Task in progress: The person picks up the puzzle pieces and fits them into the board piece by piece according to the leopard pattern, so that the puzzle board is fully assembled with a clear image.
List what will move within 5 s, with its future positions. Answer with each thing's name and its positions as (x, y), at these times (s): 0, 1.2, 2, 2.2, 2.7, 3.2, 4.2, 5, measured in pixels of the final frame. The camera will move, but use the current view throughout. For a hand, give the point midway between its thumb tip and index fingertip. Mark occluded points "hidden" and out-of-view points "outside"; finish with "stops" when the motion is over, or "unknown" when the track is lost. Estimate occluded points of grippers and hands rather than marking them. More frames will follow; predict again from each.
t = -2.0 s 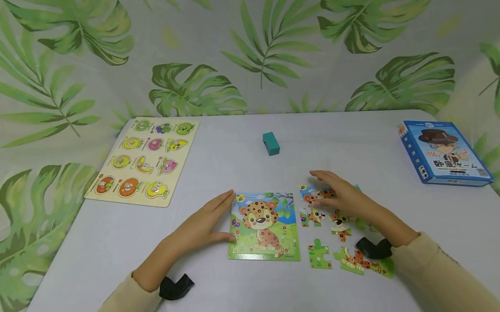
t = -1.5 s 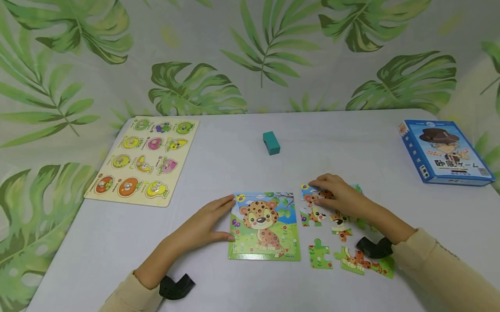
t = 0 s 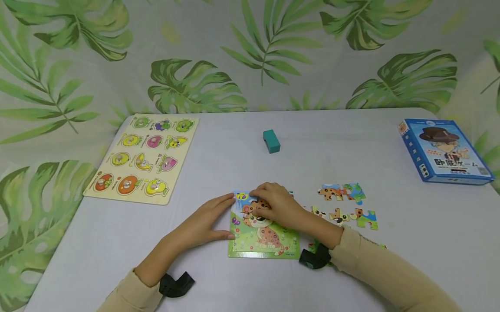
puzzle piece with spotted leopard forehead: (331, 192) (331, 192) (331, 192) (331, 192) (331, 191) (330, 186) (262, 201) (262, 202)
right hand: (254, 203) (258, 199) (337, 179) (338, 181) (336, 190) (335, 188) (269, 200) (266, 204)

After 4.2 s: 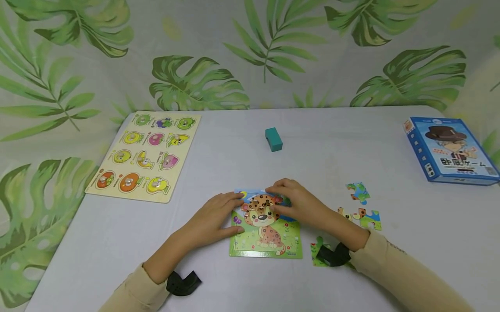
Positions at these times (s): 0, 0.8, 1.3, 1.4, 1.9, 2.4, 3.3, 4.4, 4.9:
puzzle piece with sky and leaves: (359, 192) (359, 192) (359, 192) (359, 192) (359, 192) (359, 192) (362, 190) (285, 203) (284, 203)
left hand: (247, 214) (254, 215) (254, 215) (254, 215) (254, 215) (254, 215) (254, 215) (271, 216) (276, 219)
right hand: (271, 199) (268, 203) (268, 203) (271, 200) (330, 178) (363, 181) (363, 192) (288, 203) (282, 206)

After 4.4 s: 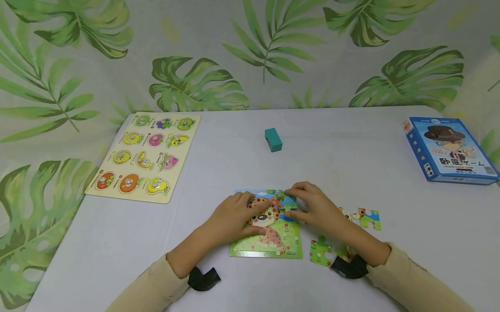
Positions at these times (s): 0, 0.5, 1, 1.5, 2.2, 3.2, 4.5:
puzzle piece with leopard cheek: (314, 213) (314, 213) (314, 213) (314, 213) (314, 213) (314, 213) (250, 220)
left hand: (271, 216) (276, 219) (275, 217) (247, 207) (238, 220) (239, 222) (242, 229)
right hand: (288, 203) (282, 206) (283, 208) (310, 197) (320, 209) (318, 213) (252, 220)

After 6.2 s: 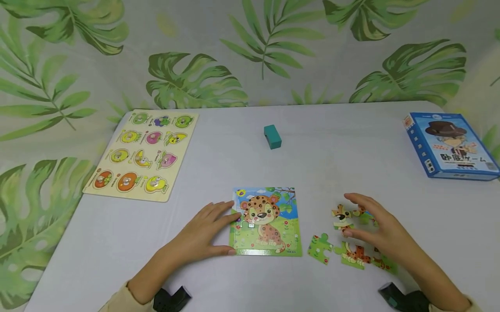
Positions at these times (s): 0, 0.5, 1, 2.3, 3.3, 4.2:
puzzle piece with leopard nose: (342, 218) (342, 218) (341, 218) (268, 222) (264, 219) (265, 218)
right hand: (346, 213) (343, 219) (341, 220) (274, 216) (266, 219) (347, 200)

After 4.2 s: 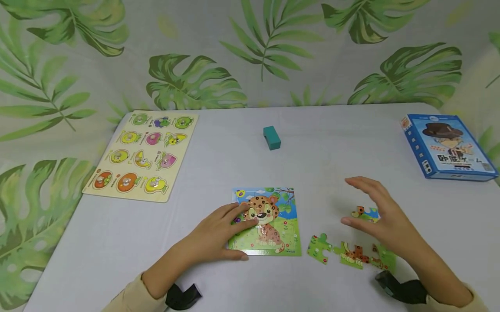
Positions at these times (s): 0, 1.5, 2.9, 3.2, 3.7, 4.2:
blue-green puzzle piece with orange tab: (367, 214) (368, 217) (283, 219) stops
right hand: (345, 200) (363, 215) (278, 217) stops

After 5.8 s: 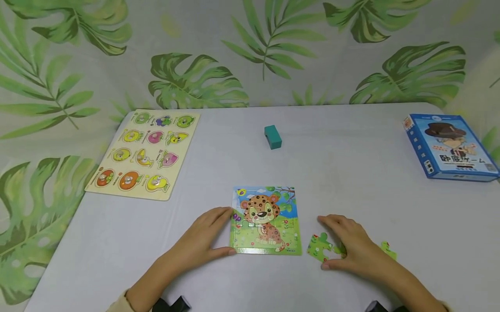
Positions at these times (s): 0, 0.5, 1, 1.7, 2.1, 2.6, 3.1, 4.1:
green puzzle piece with grass and flowers: (319, 247) (319, 241) (314, 235) (247, 236) stops
left hand: (238, 228) (239, 229) (239, 229) (239, 229) (241, 233) (243, 245) stops
right hand: (321, 239) (322, 240) (318, 233) (255, 232) (250, 232) (249, 234) (271, 230) (353, 244)

